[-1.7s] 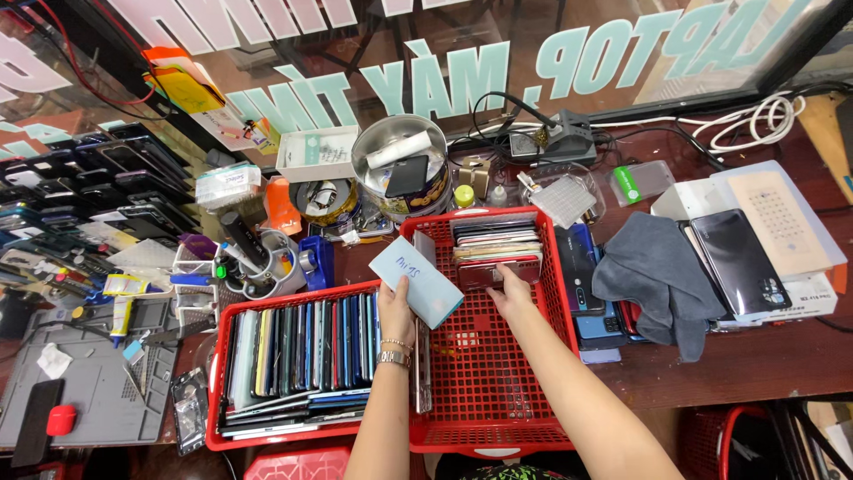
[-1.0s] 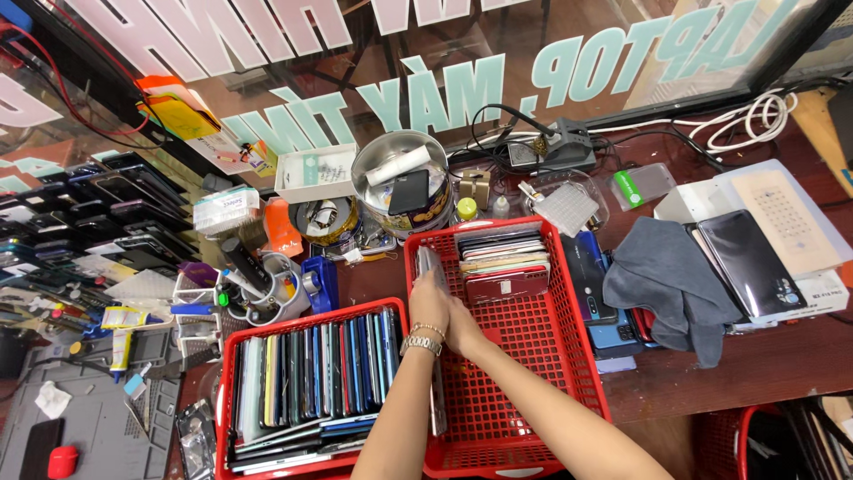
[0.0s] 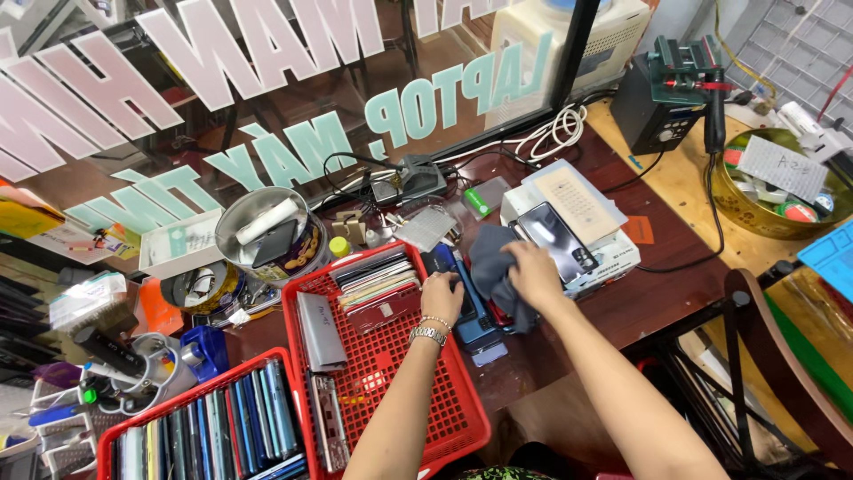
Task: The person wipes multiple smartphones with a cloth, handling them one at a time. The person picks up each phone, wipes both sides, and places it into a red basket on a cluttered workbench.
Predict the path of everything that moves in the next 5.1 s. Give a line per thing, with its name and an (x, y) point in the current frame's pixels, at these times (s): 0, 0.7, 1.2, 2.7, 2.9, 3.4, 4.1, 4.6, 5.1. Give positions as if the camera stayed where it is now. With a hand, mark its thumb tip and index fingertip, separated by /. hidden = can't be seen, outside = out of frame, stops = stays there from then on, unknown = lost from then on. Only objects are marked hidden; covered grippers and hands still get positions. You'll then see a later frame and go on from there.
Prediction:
gray cleaning cloth: (496, 267) (555, 249) (550, 253) (471, 295) (463, 303) (491, 286) stops
bright red phone cover: (497, 312) (502, 264) (503, 262) (415, 267) (378, 284) (398, 303) (390, 322) (391, 314) (390, 312)
left hand: (460, 282)/(455, 276) (525, 281)/(473, 273) (514, 270)/(492, 271) (406, 265)/(404, 261) (369, 282)/(365, 279) (392, 318)/(394, 305) (372, 337)/(365, 300) (364, 330)/(366, 318) (364, 324)/(352, 300)
right hand: (510, 270)/(502, 247) (574, 241)/(572, 218) (568, 245)/(563, 226) (471, 271)/(451, 276) (465, 286)/(462, 269) (416, 299)/(409, 288) (408, 322)/(404, 310) (406, 313)/(403, 299) (401, 294)/(395, 277)

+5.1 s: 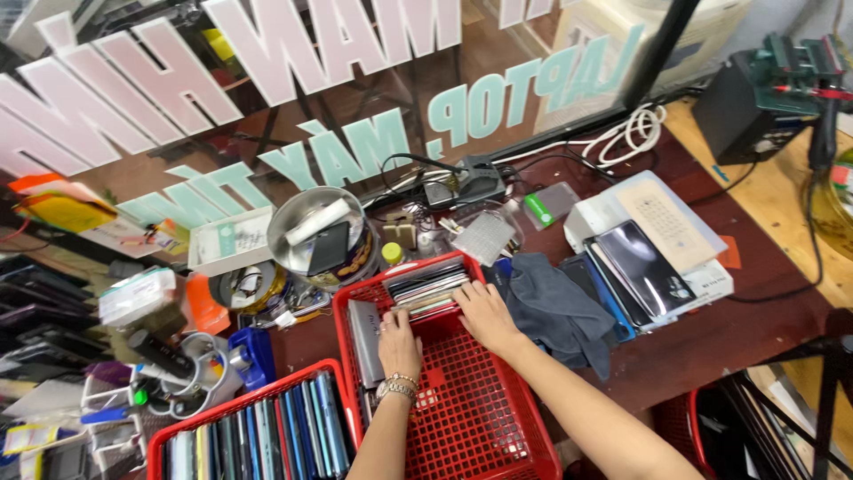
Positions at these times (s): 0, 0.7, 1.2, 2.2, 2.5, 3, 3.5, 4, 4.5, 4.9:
gray cleaning cloth: (557, 309) (572, 290) (601, 296) (589, 310) (583, 308) (575, 301) (578, 303) (573, 303) (583, 291) (561, 300)
black phone back cover: (534, 299) (534, 299) (534, 299) (549, 286) (544, 285) (540, 285) (551, 284) (545, 290) (539, 297) (539, 288)
left hand: (417, 339)/(405, 313) (512, 304)/(510, 298) (548, 316)/(522, 282) (549, 305)/(491, 268) (539, 303)/(495, 272) (538, 297)/(490, 266) (550, 298)/(495, 256) (547, 301)/(492, 263) (522, 287)/(497, 262) (536, 286)/(492, 255)
right hand: (461, 312)/(456, 293) (594, 287)/(596, 262) (621, 295)/(618, 277) (608, 300)/(601, 284) (598, 297)/(590, 283) (589, 284)/(583, 271) (589, 286)/(582, 272) (585, 289)/(576, 276) (607, 286)/(603, 264) (581, 296)/(568, 276)

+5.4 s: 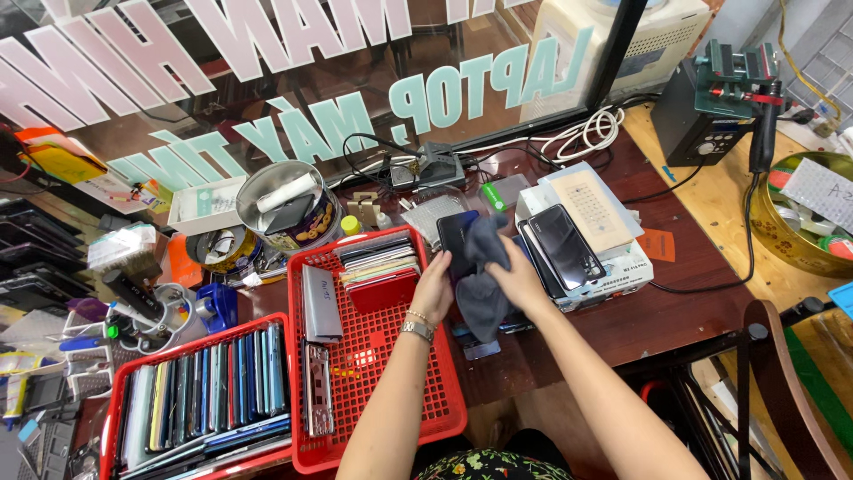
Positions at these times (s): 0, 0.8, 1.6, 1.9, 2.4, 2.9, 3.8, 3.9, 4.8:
gray cleaning cloth: (484, 273) (482, 258) (474, 282) (449, 270) (505, 260) (462, 241) (502, 265) stops
black phone back cover: (456, 243) (454, 251) (415, 270) (429, 267) (468, 277) (443, 260) (447, 245) (447, 245) (368, 293)
left hand: (446, 253)/(450, 244) (447, 274)/(442, 256) (378, 253)/(417, 244) (399, 248)/(431, 238) (467, 262)/(474, 255) (445, 247)/(455, 239) (441, 273)/(444, 244) (441, 278)/(444, 247) (358, 317)/(349, 303)
right hand: (486, 263)/(492, 232) (491, 228)/(494, 214) (472, 276)/(468, 251) (462, 302)/(454, 269) (505, 231)/(521, 208) (470, 241)/(471, 209) (467, 275)/(467, 252) (452, 271)/(446, 260) (384, 289)/(376, 279)

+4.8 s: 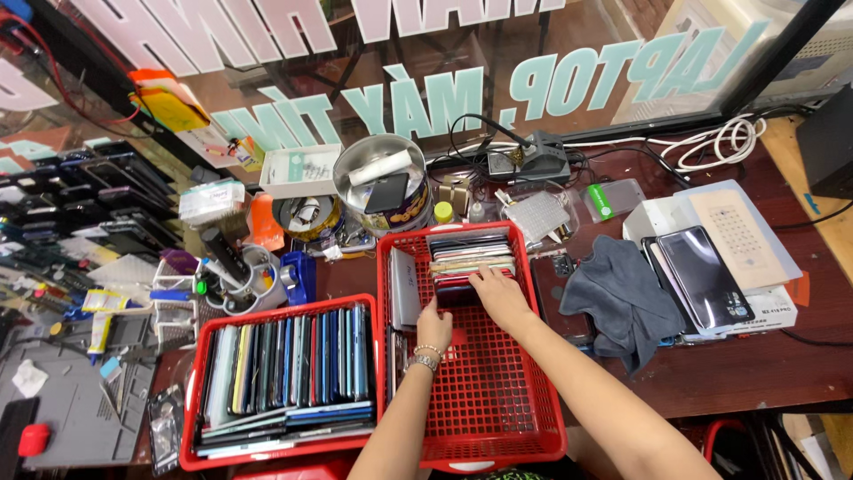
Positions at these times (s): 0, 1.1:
black phone back cover: (464, 292) (506, 298)
left hand: (444, 311)/(434, 295) (689, 301)/(692, 285)
right hand: (484, 291)/(476, 279) (743, 303)/(765, 297)

